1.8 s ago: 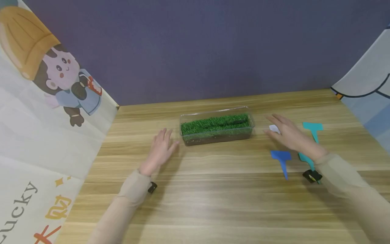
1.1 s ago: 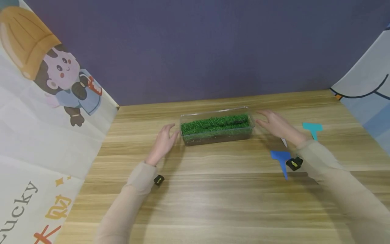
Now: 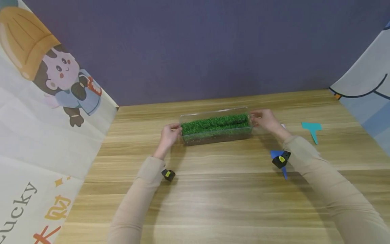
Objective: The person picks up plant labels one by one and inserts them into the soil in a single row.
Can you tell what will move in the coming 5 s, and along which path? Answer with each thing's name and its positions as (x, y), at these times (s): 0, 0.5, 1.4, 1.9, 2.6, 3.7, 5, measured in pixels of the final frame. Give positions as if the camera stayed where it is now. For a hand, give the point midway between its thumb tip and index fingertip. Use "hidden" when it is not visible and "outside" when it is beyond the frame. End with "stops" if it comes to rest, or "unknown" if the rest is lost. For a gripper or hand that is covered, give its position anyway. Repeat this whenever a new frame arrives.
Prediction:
clear planter with artificial grass: (216, 127) (216, 127) (218, 133) (219, 138) (222, 144) (224, 149) (225, 149)
left hand: (182, 127) (181, 127) (182, 133) (182, 137) (183, 144) (184, 149) (184, 148)
right hand: (255, 115) (254, 116) (258, 124) (261, 129) (264, 134) (267, 140) (278, 127)

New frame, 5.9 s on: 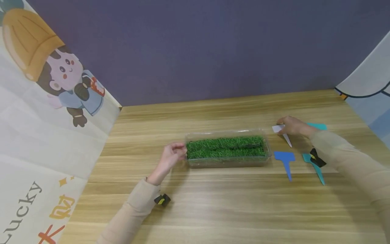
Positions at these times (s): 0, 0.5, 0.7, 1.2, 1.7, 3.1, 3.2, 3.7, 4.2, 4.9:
white T-shaped plant label: (283, 131) (283, 131) (283, 129) (283, 130) hidden (268, 110) (267, 110) (255, 107) (238, 111) (215, 120)

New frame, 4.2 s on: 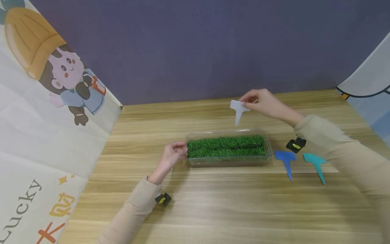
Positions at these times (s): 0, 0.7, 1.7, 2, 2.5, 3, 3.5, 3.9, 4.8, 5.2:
white T-shaped plant label: (239, 109) (217, 118) (200, 132) (197, 134) (195, 137) (202, 128) (208, 125) (208, 127) (196, 147) (191, 153)
left hand: (188, 148) (187, 148) (185, 148) (185, 149) (187, 146) (196, 137) (201, 133) (201, 134) (187, 152) (182, 157)
right hand: (245, 103) (222, 113) (203, 129) (200, 133) (199, 135) (208, 126) (214, 122) (214, 125) (198, 148) (192, 154)

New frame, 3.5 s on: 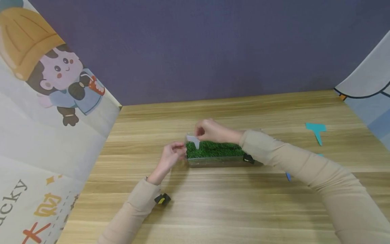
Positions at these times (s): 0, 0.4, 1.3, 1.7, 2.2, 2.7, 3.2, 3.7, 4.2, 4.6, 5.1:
white T-shaped plant label: (195, 140) (195, 142) (181, 161) (175, 166) (175, 166) (179, 164) stops
left hand: (186, 148) (186, 149) (169, 166) (163, 171) (162, 171) (166, 169) stops
right hand: (198, 140) (198, 143) (178, 165) (171, 171) (169, 169) (180, 166) (195, 164) (215, 164) (236, 162) (255, 159) (276, 159)

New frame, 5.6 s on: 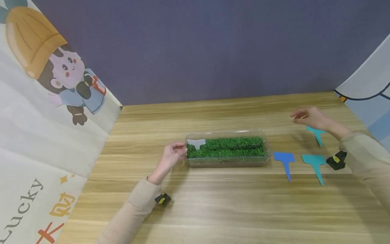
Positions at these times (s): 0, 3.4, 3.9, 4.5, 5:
teal T-shaped plant label: (317, 132) hidden hidden (315, 127) (311, 123)

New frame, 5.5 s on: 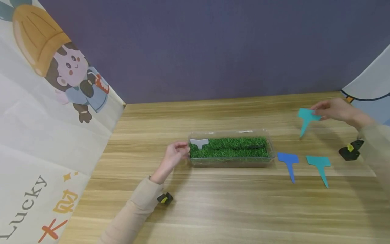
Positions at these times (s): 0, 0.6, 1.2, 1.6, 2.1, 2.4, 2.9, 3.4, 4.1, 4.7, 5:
teal T-shaped plant label: (308, 117) (300, 111) (289, 107) (282, 107) (270, 110) (263, 112) (251, 117) (242, 122) (230, 128) (227, 125) (228, 119)
left hand: (190, 147) (189, 146) (190, 146) (190, 147) (189, 146) (190, 147) (190, 147) (190, 147) (190, 147) (195, 141) (199, 135)
right hand: (314, 110) (307, 103) (298, 100) (290, 102) (277, 105) (271, 108) (258, 113) (249, 119) (236, 125) (231, 122) (231, 116)

